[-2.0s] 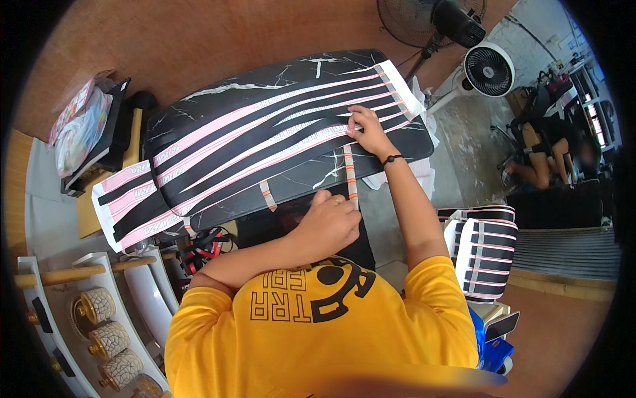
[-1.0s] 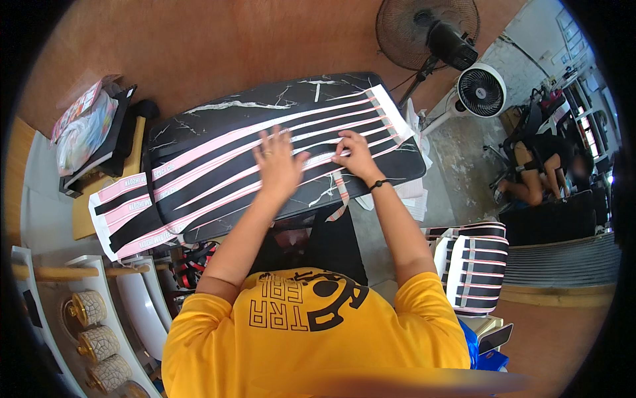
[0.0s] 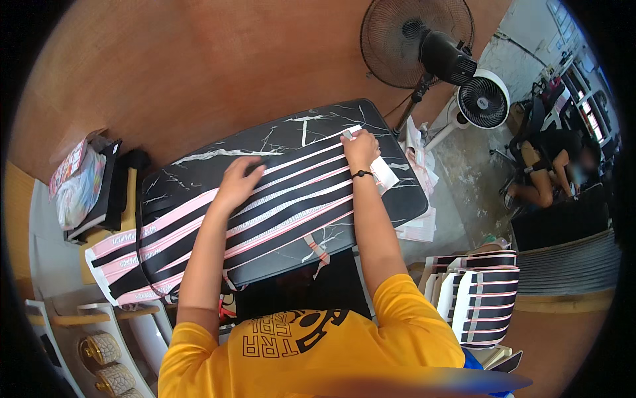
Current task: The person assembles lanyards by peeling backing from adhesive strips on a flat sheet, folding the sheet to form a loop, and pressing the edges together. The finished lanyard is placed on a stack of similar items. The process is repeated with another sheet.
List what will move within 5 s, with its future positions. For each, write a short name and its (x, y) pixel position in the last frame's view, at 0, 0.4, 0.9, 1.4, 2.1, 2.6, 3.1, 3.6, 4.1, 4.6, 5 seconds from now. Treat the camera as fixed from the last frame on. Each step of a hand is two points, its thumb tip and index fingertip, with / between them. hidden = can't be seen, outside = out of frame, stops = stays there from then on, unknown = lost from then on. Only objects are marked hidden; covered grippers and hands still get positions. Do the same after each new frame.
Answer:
pink printed transfer paper sheet: (238, 213) (258, 205) (260, 206) (261, 208) (260, 209) (260, 209) (258, 210) (256, 210) (250, 207) (246, 203) (245, 209)
bunch of black and red lanyard straps: (243, 212) (259, 210) (259, 211) (262, 212) (262, 211) (262, 211) (246, 212) stops
striped strip of tape: (364, 162) (373, 158) (376, 159) (379, 159) (363, 130) (368, 137) (373, 148) (373, 142) (362, 130) (368, 149) (369, 150)
left hand: (261, 171)/(256, 161) (339, 127)/(338, 123) (345, 125)/(339, 128) (344, 123)/(341, 124) (338, 130)/(339, 127) (325, 113)/(322, 107) (348, 132)/(346, 128) (351, 134)/(346, 129) (354, 148)/(345, 137) (345, 135)/(340, 142) (345, 136)/(342, 141)
right hand: (344, 139)/(356, 136) (342, 137)/(351, 135) (344, 133)/(348, 132) (344, 134)/(348, 132) (347, 139)/(354, 133) (352, 140)/(354, 132) (356, 140)/(358, 128) (349, 138)/(351, 132) (348, 133)/(350, 131) (356, 132)/(353, 132) (368, 126)/(365, 125)

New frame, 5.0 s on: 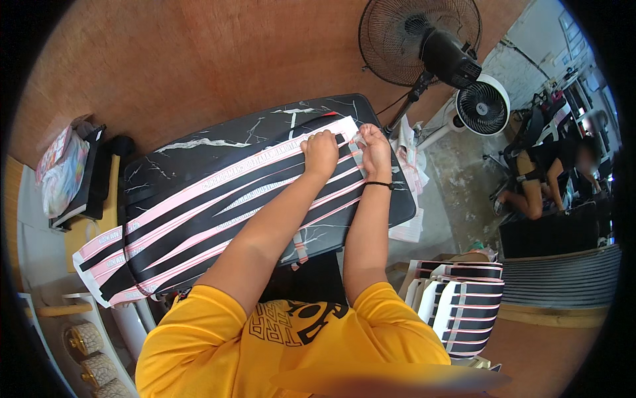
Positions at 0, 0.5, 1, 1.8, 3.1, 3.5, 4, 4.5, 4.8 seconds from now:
striped strip of tape: (358, 157) (358, 161) (362, 161) (380, 168) (399, 187) (393, 180) (393, 189) (398, 193) (400, 187)
left hand: (334, 135)/(331, 140) (346, 144)/(338, 148) (347, 142)/(342, 146) (347, 149)/(342, 148) (355, 163)/(350, 161) (365, 183)/(357, 182) (361, 176)/(355, 178) (364, 178)/(359, 167) (361, 201)/(359, 159)
right hand: (359, 127)/(357, 126) (365, 129)/(364, 129) (379, 127)/(377, 126) (411, 145)/(413, 143) (440, 202)/(440, 200) (435, 194)/(432, 192) (432, 211)/(429, 211) (425, 213)/(428, 209) (414, 206)/(420, 201)

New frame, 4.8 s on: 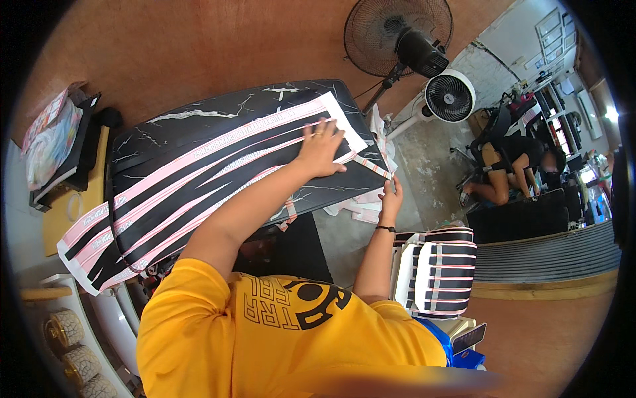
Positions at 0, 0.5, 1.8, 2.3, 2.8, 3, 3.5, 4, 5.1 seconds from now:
pink printed transfer paper sheet: (207, 179) (209, 180) (209, 168) (224, 194) (221, 201) (214, 200) stops
bunch of black and red lanyard straps: (209, 185) (211, 185) (203, 170) (225, 195) (231, 199) (235, 197) (253, 165) (223, 150) (105, 91)
striped strip of tape: (373, 166) (372, 170) (384, 157) stops
left hand: (341, 170)/(340, 133) (299, 163)/(287, 127) (229, 148)/(229, 135) (279, 158)/(273, 139) (150, 134)/(141, 134) (148, 135)/(141, 136) (166, 80)/(170, 76) (104, 81)/(112, 69) unknown
right hand: (387, 180)/(393, 176) (393, 188)/(388, 190) (276, 106)/(267, 93) (342, 141)/(339, 126) (346, 136)/(344, 125) (343, 103)/(341, 96) (206, 99)/(196, 97) (175, 155)/(180, 157) outside

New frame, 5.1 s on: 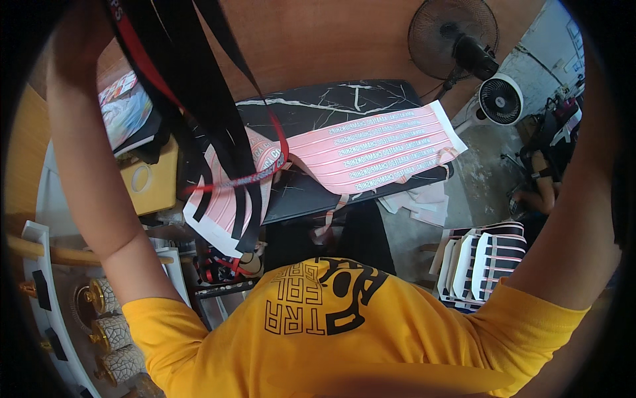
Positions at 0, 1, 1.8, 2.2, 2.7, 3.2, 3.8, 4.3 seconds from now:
pink printed transfer paper sheet: (313, 157) (349, 158) (416, 220) stops
bunch of black and red lanyard straps: (189, 70) (206, 9) (543, 116) (515, 131) (524, 138) (515, 105) (555, 154) (562, 158)
right hand: outside (474, 173)/(466, 159) (575, 118)/(569, 93) unknown

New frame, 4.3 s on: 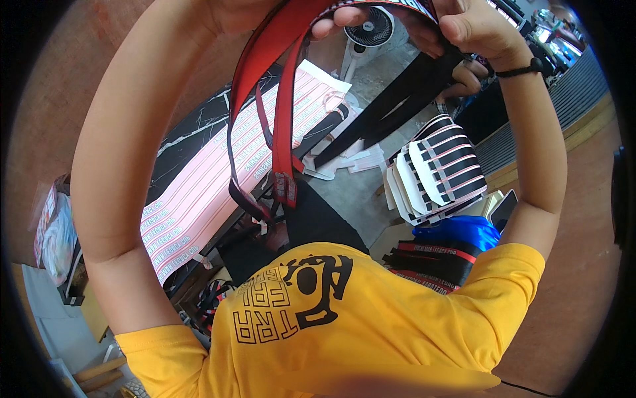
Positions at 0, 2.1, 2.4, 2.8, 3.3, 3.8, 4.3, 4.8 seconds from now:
bunch of black and red lanyard straps: (368, 5) (527, 173) (546, 196) (551, 225) (544, 240) (546, 239) (545, 243) (545, 246)
left hand: outside/(382, 5) (367, 184)/(363, 182) (381, 181)/(375, 187) (423, 182)/(415, 189) (438, 186)/(428, 194) (443, 189)/(434, 196) (447, 193)/(437, 203) (445, 196)/(437, 202)

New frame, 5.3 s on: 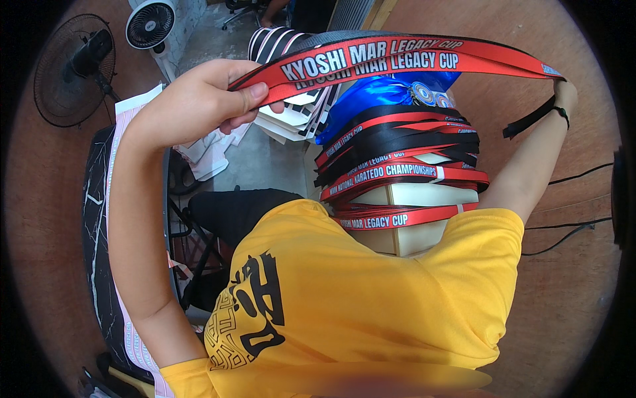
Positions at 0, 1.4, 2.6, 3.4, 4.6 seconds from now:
bunch of black and red lanyard straps: (449, 56) (452, 65) (404, 130) (389, 123) (389, 123)
left hand: (273, 92)/(274, 109) (288, 95)/(280, 112) (311, 181)/(312, 141) (270, 183)/(267, 159) (146, 260)/(142, 246)
right hand: (555, 71)/(560, 75) (553, 78)/(560, 87) (476, 148)/(473, 150) (417, 32)/(416, 42) (394, 3)/(394, 7)

